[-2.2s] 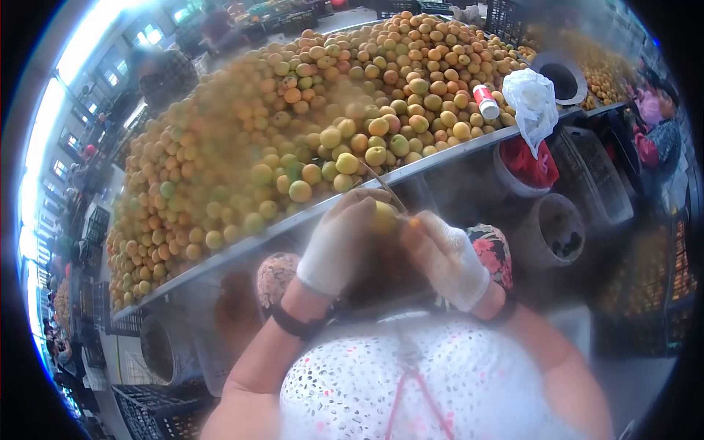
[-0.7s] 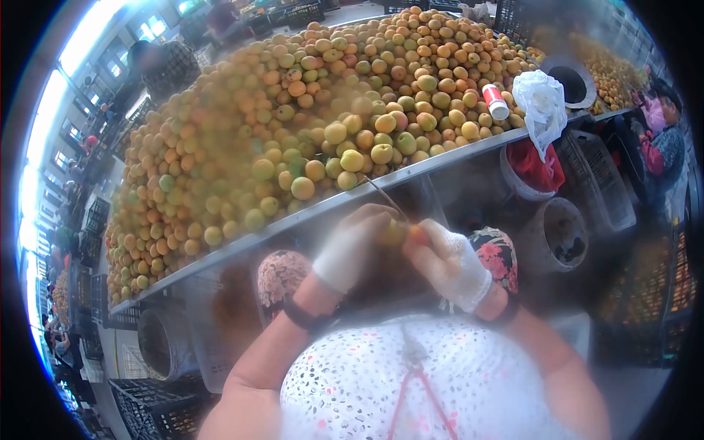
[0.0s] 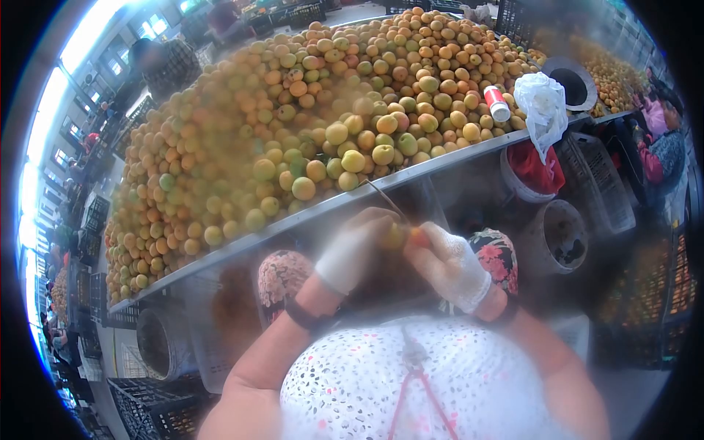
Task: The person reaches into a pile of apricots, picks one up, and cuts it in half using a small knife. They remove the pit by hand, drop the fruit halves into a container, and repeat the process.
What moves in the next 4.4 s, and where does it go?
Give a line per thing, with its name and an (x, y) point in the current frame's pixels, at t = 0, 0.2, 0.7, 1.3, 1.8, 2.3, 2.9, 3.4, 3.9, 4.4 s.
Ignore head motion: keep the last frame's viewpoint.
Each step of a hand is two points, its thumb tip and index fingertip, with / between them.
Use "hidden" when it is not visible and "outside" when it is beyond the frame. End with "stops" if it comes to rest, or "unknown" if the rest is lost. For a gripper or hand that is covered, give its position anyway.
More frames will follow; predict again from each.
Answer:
yellow-green apricot: (393, 234) (393, 235) (394, 235) (393, 237) (395, 237) (382, 209) (383, 205) (387, 206) (390, 196) (357, 241)
left hand: (388, 219)/(399, 219) (389, 220)/(399, 221) (389, 222)/(399, 222) (389, 222)/(398, 223) (391, 222)/(399, 224) (370, 204)/(387, 189) (366, 213)/(384, 177) (382, 213)/(398, 185) (365, 186)/(427, 214) (338, 230)/(373, 218)
right hand: (407, 252)/(414, 242) (407, 251)/(411, 241) (408, 250)/(411, 242) (409, 249)/(413, 245) (411, 246)/(413, 243) (421, 235)/(422, 237) (417, 245)/(419, 247) (418, 254)/(420, 249) (409, 241)/(411, 223) (387, 285)/(392, 269)

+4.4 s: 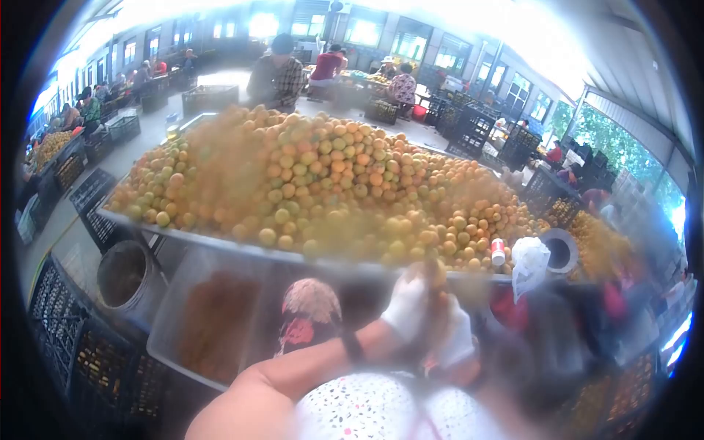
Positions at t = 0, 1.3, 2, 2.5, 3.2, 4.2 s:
small red-handled knife: hidden (472, 274) (482, 268) (457, 308) (465, 281) (447, 287)
yellow-green apricot: (433, 274) (455, 301) (457, 298) (459, 296) hidden (436, 298)
left hand: (434, 262)/(441, 268) (456, 308)/(461, 282) (474, 317)/(476, 285) (427, 290)/(437, 298) (460, 310)/(458, 310) (431, 288)/(434, 295)
right hand: (433, 304)/(436, 298) (459, 295)/(462, 293) (481, 284)/(484, 285) (461, 314)/(466, 309) (458, 298)/(457, 291) (442, 307)/(453, 292)

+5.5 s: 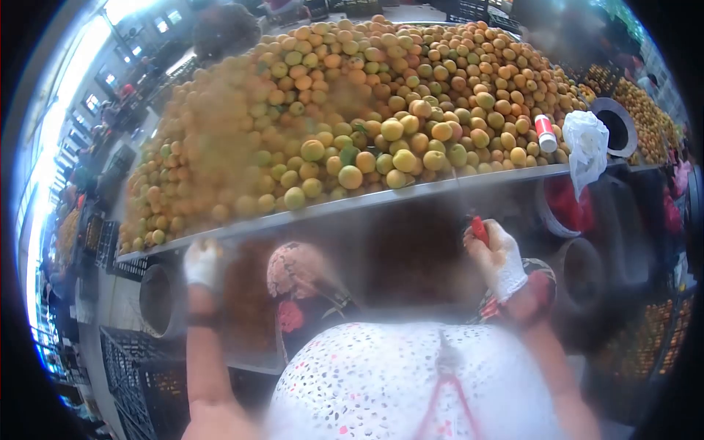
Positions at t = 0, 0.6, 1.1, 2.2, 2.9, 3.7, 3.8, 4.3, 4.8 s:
small red-handled knife: (474, 220) (454, 195) (460, 190) (460, 196) (469, 218) (459, 203) (459, 198) (455, 220) (473, 228)
orange apricot: hidden hidden hidden (434, 186) (437, 215) (436, 208) (435, 204) (432, 191) (446, 190)
left hand: (212, 241)/(208, 239) (335, 120)/(328, 112) (369, 84)/(367, 73) (438, 205)/(442, 167) (443, 243)/(443, 199) (430, 229)/(440, 187) (439, 228)/(444, 181) (443, 217)/(437, 167) (460, 212)/(444, 155)
right hand: (470, 239)/(474, 232) (453, 218)/(453, 216) (459, 204)/(459, 205) (459, 214)/(457, 214) (466, 239)/(459, 238) (453, 221)/(445, 230) (470, 212)/(453, 241) (456, 249)/(453, 246) (466, 261)/(464, 255)

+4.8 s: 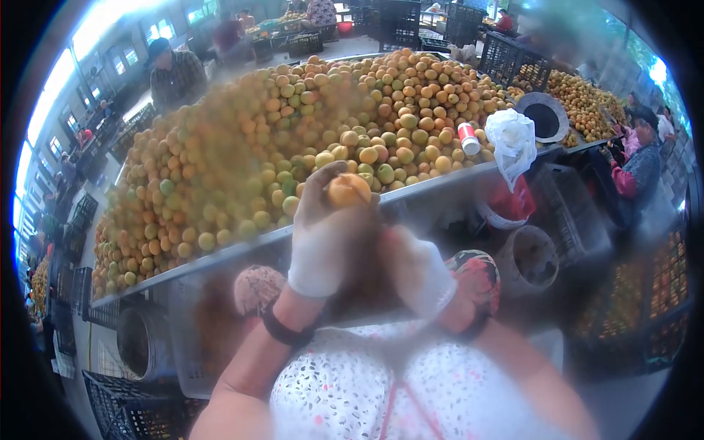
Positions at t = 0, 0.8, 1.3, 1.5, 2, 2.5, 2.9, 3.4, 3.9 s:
small red-handled knife: (382, 221) (387, 218) (399, 217) (399, 218) (390, 218) (437, 192) (415, 194) (425, 172) (414, 189)
orange apricot: (349, 192) (364, 185) (381, 177) (382, 181) (373, 185) (415, 226) (408, 219) (402, 211) (398, 230)
left hand: (362, 207)/(344, 168) (356, 180)/(379, 188) (384, 187)/(390, 185) (379, 189)/(383, 189) (358, 176)/(387, 196) (417, 240)/(404, 191) (395, 222)/(424, 218) (377, 213)/(392, 218) (388, 223)/(394, 234)
right hand: (379, 247)/(381, 245) (383, 239)/(392, 236) (394, 236)/(401, 232) (391, 232)/(400, 232) (390, 236)/(400, 234) (423, 208)/(420, 207) (403, 218)/(410, 210) (409, 194)/(401, 193) (407, 210)/(400, 214)

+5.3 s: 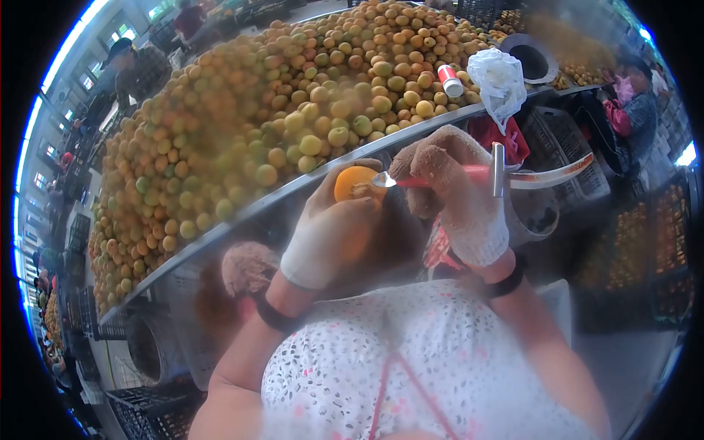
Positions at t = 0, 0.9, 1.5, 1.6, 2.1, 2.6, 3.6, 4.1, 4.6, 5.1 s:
small red-handled knife: (493, 176) (457, 163) (433, 164) (435, 166) (464, 169) (455, 180) (452, 142) (437, 130) (426, 128) (421, 128)
orange apricot: (359, 188) (370, 208) (368, 190) (365, 185) (290, 384) hidden hidden hidden hidden hidden
left hand: (372, 203)/(374, 168) (384, 218)/(395, 201) (375, 200)/(387, 173) (371, 189)/(381, 170) (262, 367)/(329, 285) (181, 439)/(181, 399) (154, 142)/(144, 140) (170, 130)/(155, 125) (229, 109)/(215, 93) (187, 101)/(173, 89)
right hand: (431, 148)/(416, 154) (413, 165)/(421, 200) (412, 154)/(410, 175) (415, 150)/(409, 171) (442, 147)/(442, 173) (437, 158)/(433, 190) (435, 137)/(437, 150) (421, 134)/(416, 132) (413, 130)/(409, 137) (407, 131)/(404, 139)

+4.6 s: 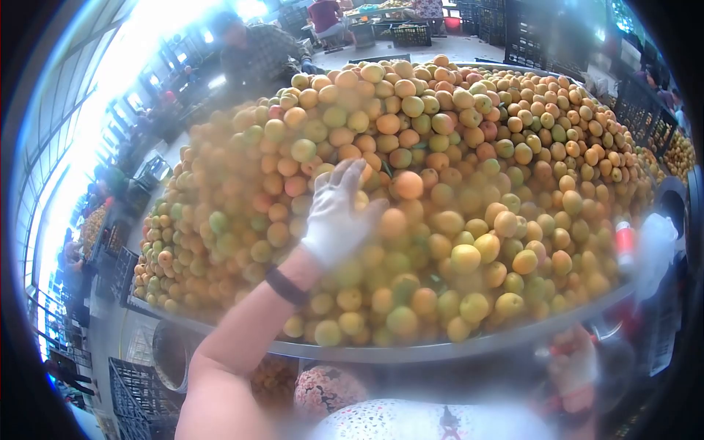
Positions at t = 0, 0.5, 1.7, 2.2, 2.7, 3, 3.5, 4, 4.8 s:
small red-handled knife: (594, 333) (591, 335) (590, 371) (585, 410) outside outside outside outside outside
left hand: (380, 203)/(362, 162) (309, 134)/(291, 106) (387, 205)/(379, 178) (368, 276)/(388, 261) outside outside outside outside outside/(518, 437)
right hand: (581, 326)/(574, 336) (576, 326)/(570, 340) (579, 359)/(570, 371) (580, 388)/(577, 382) outside outside outside outside outside

